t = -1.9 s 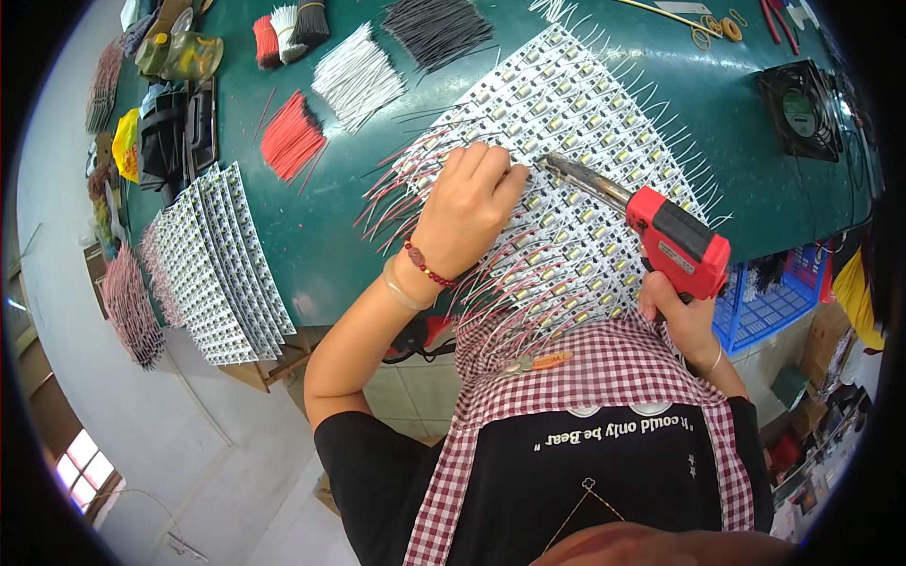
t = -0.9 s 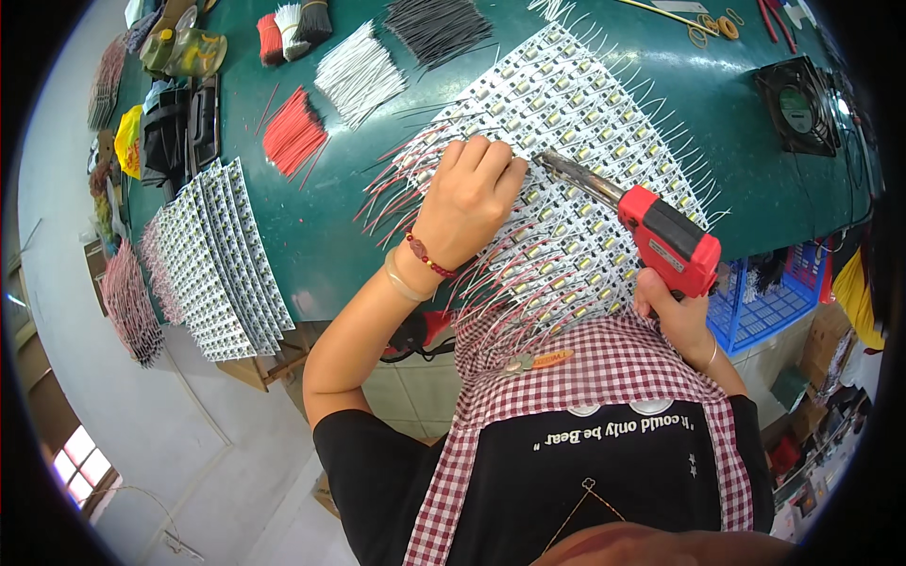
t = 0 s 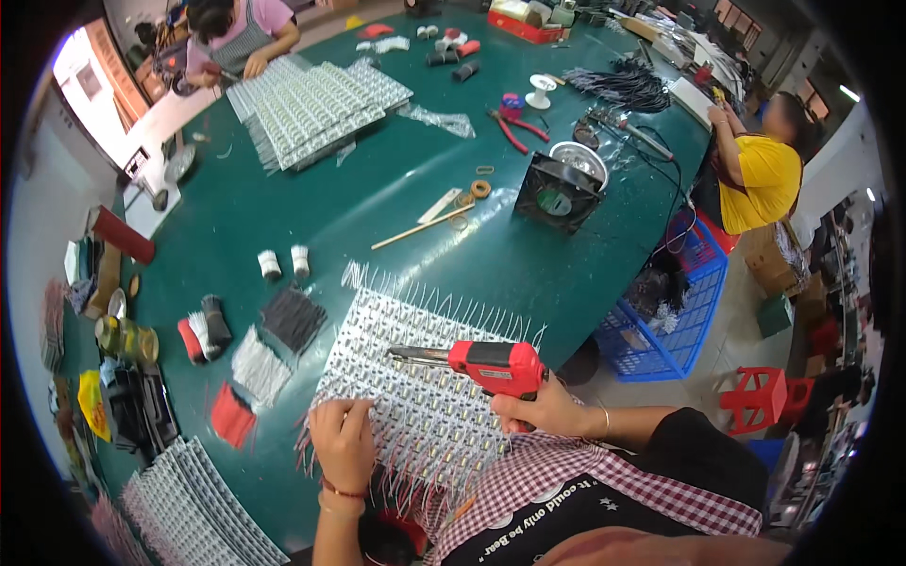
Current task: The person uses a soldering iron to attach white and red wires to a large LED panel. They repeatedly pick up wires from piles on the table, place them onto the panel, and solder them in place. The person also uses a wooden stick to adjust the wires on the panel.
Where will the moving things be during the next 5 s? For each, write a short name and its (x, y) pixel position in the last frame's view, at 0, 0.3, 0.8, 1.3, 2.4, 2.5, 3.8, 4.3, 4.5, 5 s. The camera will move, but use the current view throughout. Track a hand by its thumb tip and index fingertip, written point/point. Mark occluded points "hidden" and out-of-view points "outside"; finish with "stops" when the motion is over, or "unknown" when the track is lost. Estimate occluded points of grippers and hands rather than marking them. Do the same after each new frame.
red soldering gun: (491, 365) (448, 404) (452, 434) (463, 428) (508, 386) (506, 389) (523, 394) (530, 389) (540, 386) (545, 396)
left hand: (363, 413)/(367, 405) (449, 440)/(447, 436) (470, 450)/(467, 448) (472, 445)/(470, 444) (483, 442)/(480, 439) (482, 442)/(480, 437) (392, 419)/(398, 403) (393, 415)/(398, 404) (395, 419)/(400, 405) (410, 424)/(412, 408)
right hand: (490, 404)/(491, 400) (462, 446)/(449, 405) (479, 455)/(451, 422) (490, 449)/(461, 414) (497, 436)/(489, 410) (497, 435)/(491, 417) (521, 429)/(516, 412) (526, 422)/(527, 423) (534, 420)/(524, 407) (540, 434)/(539, 430)

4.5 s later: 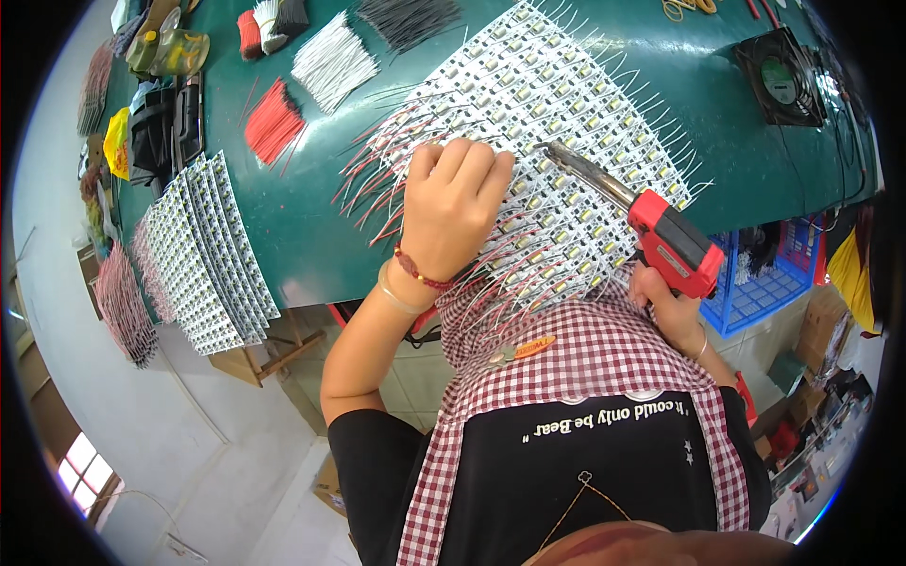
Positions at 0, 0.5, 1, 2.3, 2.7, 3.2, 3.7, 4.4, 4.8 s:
red soldering gun: (667, 239) (657, 252) (663, 253) (673, 267) (662, 268) (662, 270) (662, 269) (667, 270) (660, 269)
left hand: (495, 175)/(513, 161) (506, 190)/(522, 172) (509, 190)/(523, 172) (512, 200)/(531, 179) (518, 204)/(537, 186) (515, 200)/(536, 185) stops
right hand: (640, 272)/(635, 248) (629, 289)/(627, 282) (636, 284)/(631, 278) (645, 292)/(640, 303) (639, 295)/(636, 306) (634, 299)/(631, 297) (639, 294)/(635, 306) (642, 297)/(638, 310) (628, 301)/(628, 294)

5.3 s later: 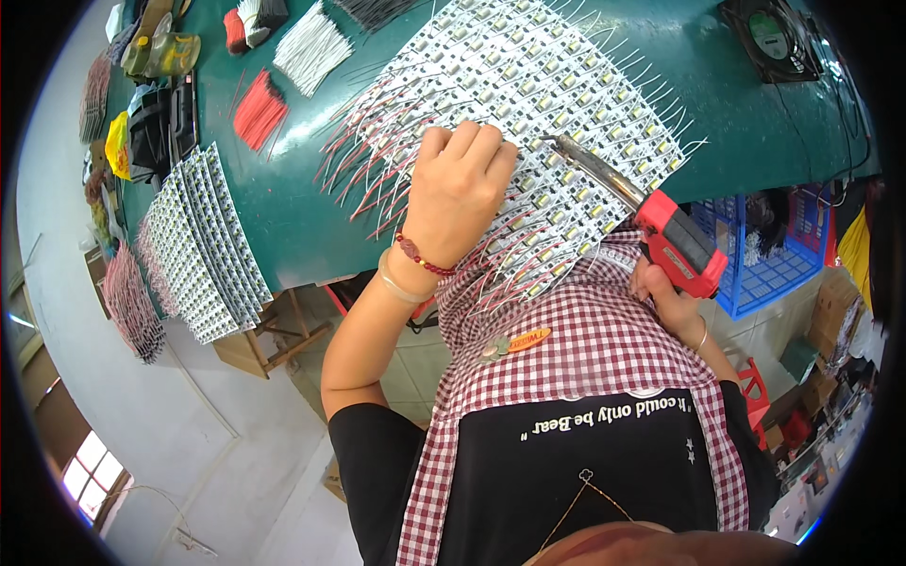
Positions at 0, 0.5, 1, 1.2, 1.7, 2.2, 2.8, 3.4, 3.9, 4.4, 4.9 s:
red soldering gun: (674, 239) (669, 254) (668, 257) (671, 256) (680, 266) (667, 271) (669, 272) (675, 271) (681, 271) (678, 284) (670, 287)
left hand: (493, 164)/(509, 154) (509, 181)/(530, 166) (514, 181)/(531, 168) (512, 181)/(529, 168) (524, 195)/(547, 178) (532, 202)/(541, 179) (527, 200)/(542, 180) (530, 201)/(543, 184) (525, 197)/(541, 186) (538, 214)/(553, 197) (544, 211)/(559, 193)
right hand: (641, 271)/(638, 278) (638, 287)/(636, 287) (636, 285)/(635, 285) (639, 288)/(636, 291) (643, 300)/(641, 294) (644, 298)/(643, 300) (642, 301)/(640, 302) (646, 297)/(644, 302) (645, 301)/(639, 294) (644, 311)/(644, 307) (642, 312)/(644, 305)

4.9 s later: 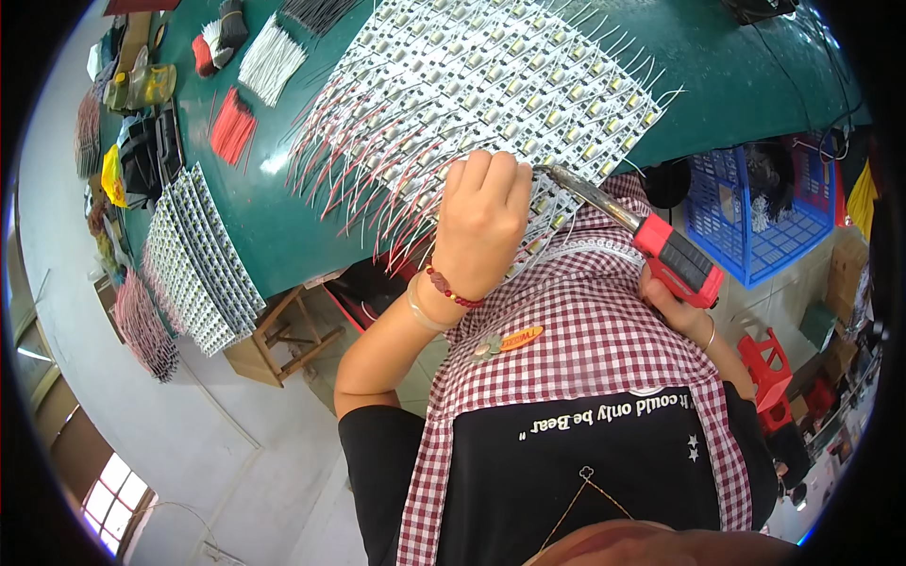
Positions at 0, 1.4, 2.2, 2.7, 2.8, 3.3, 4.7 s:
red soldering gun: (670, 258) (678, 273) (689, 270) (687, 278) (685, 279) (679, 278) (680, 38)
left hand: (515, 188)/(527, 167) (522, 199)/(539, 186) (524, 203)/(539, 186) (535, 212)/(548, 196) (536, 208)/(549, 194) (538, 210)/(548, 192) (388, 161)/(393, 148)
right hand: (641, 288)/(643, 280) (648, 302)/(650, 290) (651, 302)/(651, 298) (652, 307)/(653, 302) (651, 308)/(654, 302) (648, 309)/(651, 299) (691, 59)/(648, 43)

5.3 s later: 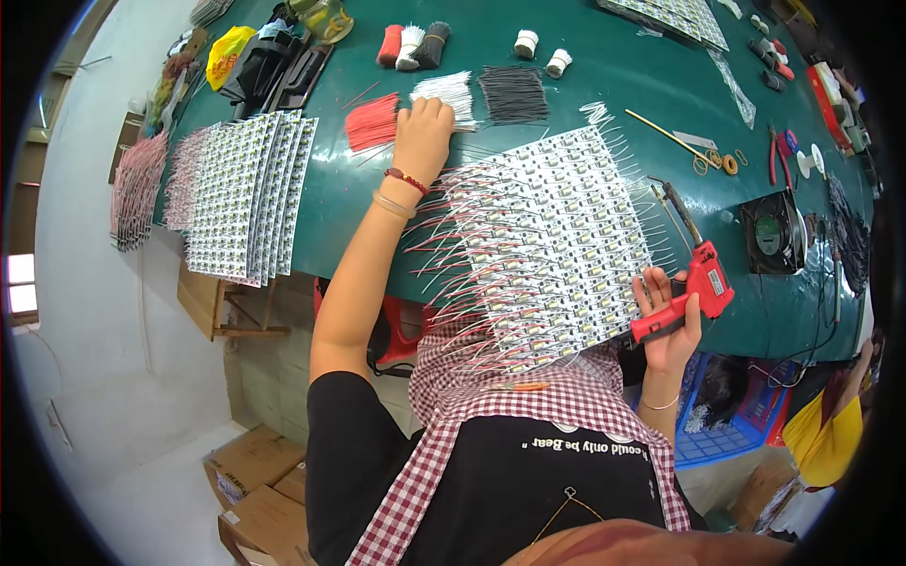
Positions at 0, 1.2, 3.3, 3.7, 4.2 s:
red soldering gun: (705, 282) hidden (711, 291) (713, 291) (740, 280)
small bunch of white wires: hidden (442, 114) (433, 131) (436, 138) (433, 140)
left hand: (450, 127)/(449, 122) (448, 127)/(446, 128) (432, 119)/(443, 110) (438, 135)/(451, 120) (432, 137)/(441, 127)

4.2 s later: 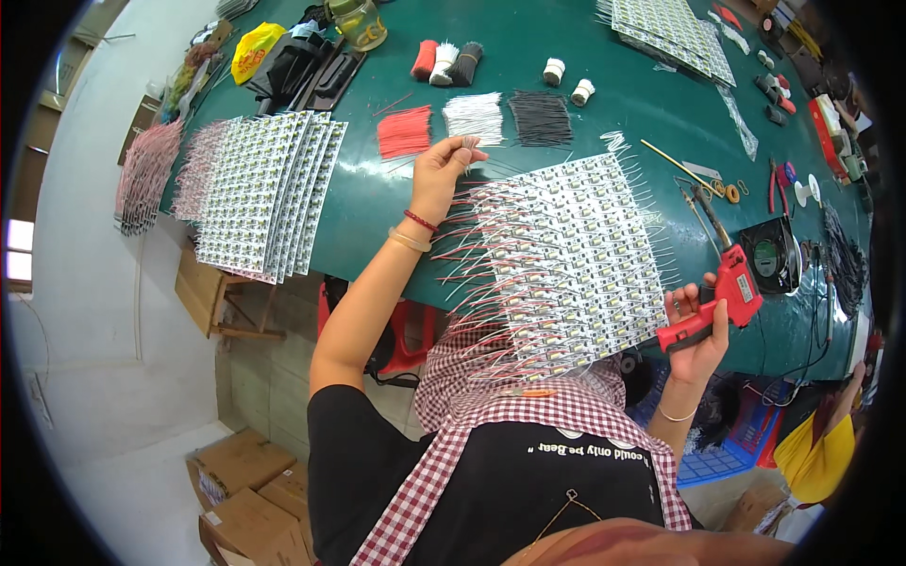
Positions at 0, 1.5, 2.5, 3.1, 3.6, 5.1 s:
red soldering gun: (733, 287) (656, 236) (657, 247) (670, 226) (642, 236) (654, 262)
small bunch of white wires: (469, 150) (609, 264) (610, 272) (536, 177) (542, 185) (553, 200)
left hand: (469, 147)/(476, 139) (601, 265)/(603, 262) (606, 271)/(604, 274) (528, 183)/(534, 178) (519, 195)/(537, 185) (530, 210)/(549, 200)
right hand: (726, 302)/(709, 276) (623, 271)/(628, 265) (619, 276)/(625, 270) (642, 250)/(640, 248) (615, 256)/(619, 259) (628, 286)/(629, 281)

